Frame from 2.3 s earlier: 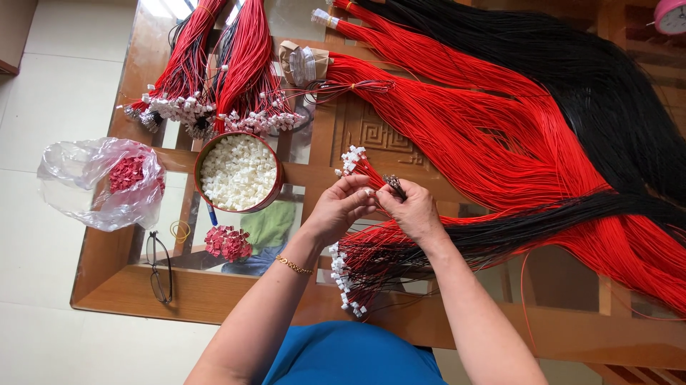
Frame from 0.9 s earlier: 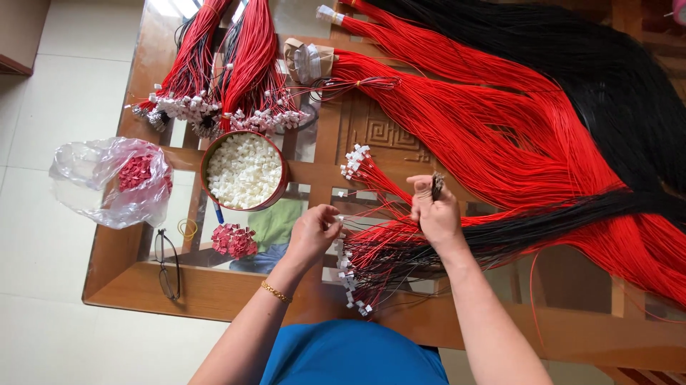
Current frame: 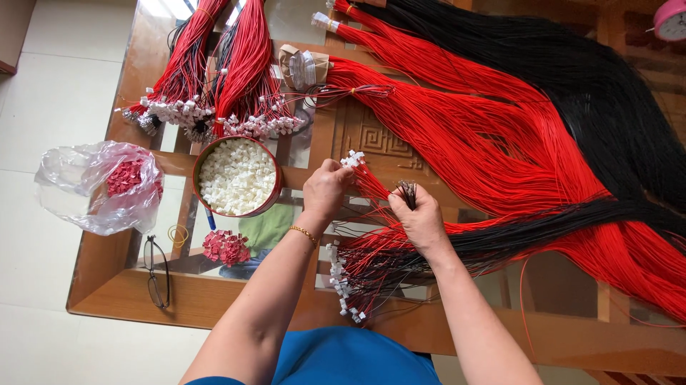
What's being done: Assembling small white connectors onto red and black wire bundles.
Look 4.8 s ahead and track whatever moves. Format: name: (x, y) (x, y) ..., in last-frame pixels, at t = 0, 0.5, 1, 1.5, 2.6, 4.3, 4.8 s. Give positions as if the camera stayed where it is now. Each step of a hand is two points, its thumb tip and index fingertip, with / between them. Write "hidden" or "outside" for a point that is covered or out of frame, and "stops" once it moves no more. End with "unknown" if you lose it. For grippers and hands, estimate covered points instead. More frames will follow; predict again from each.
black wire bundle with metal terminals: (409, 198) (407, 195) (402, 197) (398, 199) (441, 189) (430, 274) (425, 211)
single wire lead with white connector: hidden (369, 193) (375, 197) (380, 199) (336, 221) hidden hidden
left hand: (352, 180)/(351, 175) (371, 197)/(369, 186) (369, 191)/(375, 191) (374, 193)/(378, 196) (338, 220)/(336, 219) unknown
right hand: (388, 200)/(391, 199) (384, 196)/(387, 194) (386, 200)/(388, 201) (382, 205)/(388, 208) (426, 180)/(413, 184) (426, 287)/(420, 285) (415, 219)/(409, 218)

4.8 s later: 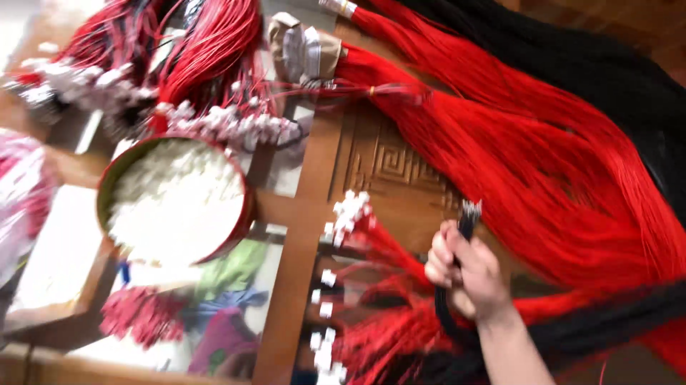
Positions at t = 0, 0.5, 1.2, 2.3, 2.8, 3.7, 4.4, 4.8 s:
black wire bundle with metal terminals: (467, 226) (459, 206) (413, 197) (501, 184) (487, 183) (473, 149) (499, 153) (476, 156)
red wire bundle with white connectors: (373, 237) (373, 237) (419, 182) (432, 172) (439, 167) (426, 147) (479, 123) (436, 154)
single wire lead with white connector: hidden hidden hidden hidden hidden hidden (429, 162) (399, 173)
right hand: (452, 239)/(444, 237) (434, 210)/(430, 207) (397, 206)/(396, 208) (484, 187)/(472, 185) (476, 184)/(468, 188) (441, 178)/(456, 165) (468, 168)/(475, 160) (464, 162)/(457, 168)

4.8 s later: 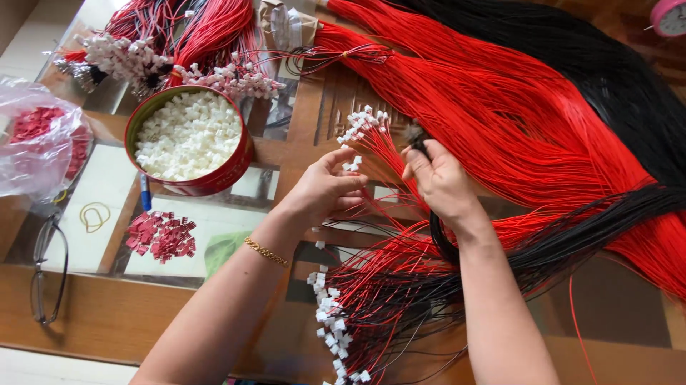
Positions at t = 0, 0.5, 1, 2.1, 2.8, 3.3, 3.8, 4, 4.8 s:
black wire bundle with metal terminals: (419, 144) (396, 163) (368, 186) (392, 158) (393, 172) stops
single wire lead with white connector: (353, 167) (348, 173) (343, 176) (338, 187) (353, 176) (350, 176) (355, 178) (354, 178) (360, 176)
left hand: (366, 177)/(352, 153) (353, 175)/(353, 169) (342, 170)/(339, 170) (327, 181)/(338, 171) (347, 168)/(355, 160) (352, 176)/(354, 168) (356, 181)/(357, 170) (358, 180)/(358, 170) (353, 171)/(361, 167)
right hand: (409, 150)/(404, 157) (383, 167)/(382, 173) (357, 211)/(355, 196) (376, 161)/(369, 165) (373, 181)/(376, 182) (375, 180)/(377, 186) (374, 182)/(377, 187) (374, 181)/(375, 181) (377, 185)/(380, 181)

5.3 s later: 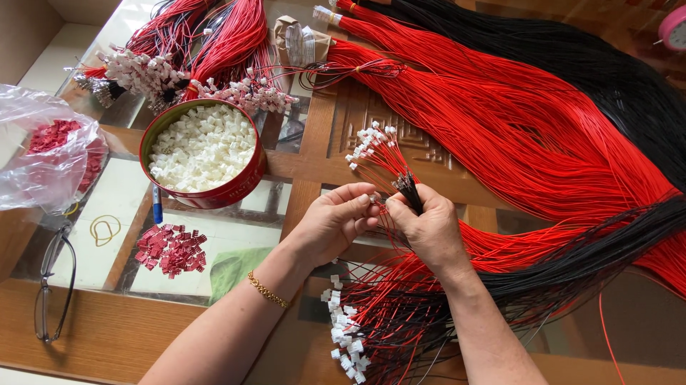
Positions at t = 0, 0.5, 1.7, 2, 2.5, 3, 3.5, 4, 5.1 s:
black wire bundle with metal terminals: (411, 195) (406, 193) (399, 191) (394, 195) (399, 188) (405, 189) (402, 191) (398, 194) (394, 189)
single wire lead with white connector: (374, 198) (379, 200) (375, 202) (379, 214) (377, 204) (376, 194) (379, 197) (380, 200) (379, 205)
right hand: (389, 206)/(390, 206) (387, 208)/(392, 209) (381, 196)/(386, 203) (375, 206)/(385, 211) (382, 190)/(385, 200) (382, 194)/(387, 201) (385, 204)/(389, 207) (384, 205)/(386, 209) (386, 193)/(386, 201)

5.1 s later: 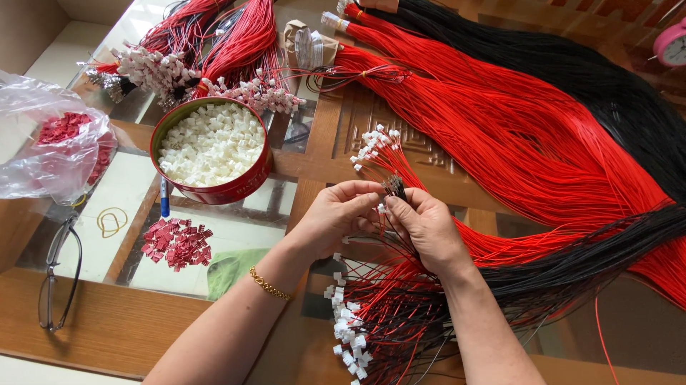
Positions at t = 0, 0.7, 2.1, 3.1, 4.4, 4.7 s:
black wire bundle with metal terminals: (397, 192) (406, 194) (409, 204) (410, 198) stops
left hand: (376, 197)/(381, 188) (377, 198)/(378, 195) (365, 180)/(371, 184) (366, 181)/(374, 184) (372, 190)/(374, 189) (373, 189)/(377, 188)

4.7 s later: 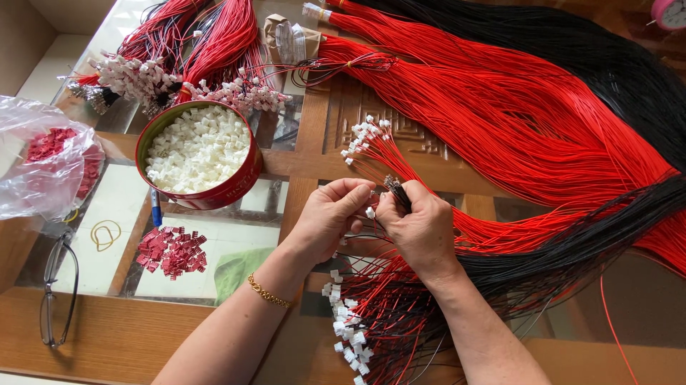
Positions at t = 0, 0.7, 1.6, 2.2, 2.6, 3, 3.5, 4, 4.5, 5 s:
black wire bundle with metal terminals: (400, 195) (414, 180) (418, 163) (404, 164) (403, 172) (400, 162) (400, 164) (407, 162) (404, 167) (398, 168)
red wire bundle with white connectors: (384, 152) (384, 152) (384, 152) (384, 152) (377, 163) (372, 153) (370, 151) stops
single wire lead with white connector: (370, 213) (334, 225) hidden hidden hidden hidden hidden hidden hidden hidden
single wire lead with white connector: (373, 192) (356, 206) (362, 218) hidden hidden hidden hidden hidden hidden hidden
left hand: (367, 186)/(371, 185) (350, 207)/(350, 208) (356, 235)/(364, 230) (401, 108)/(408, 125) (345, 179)/(342, 170) (341, 168)/(339, 163) (367, 168)/(369, 159) (365, 168)/(371, 155) stops
right hand: (384, 194)/(391, 209) (396, 178)/(387, 187) (412, 164)/(407, 166) (399, 164)/(395, 179) (383, 173)/(388, 182) (382, 174)/(386, 176) (378, 175)/(384, 176) (380, 171)/(384, 173) (378, 178)/(384, 178) (381, 180)/(387, 186)

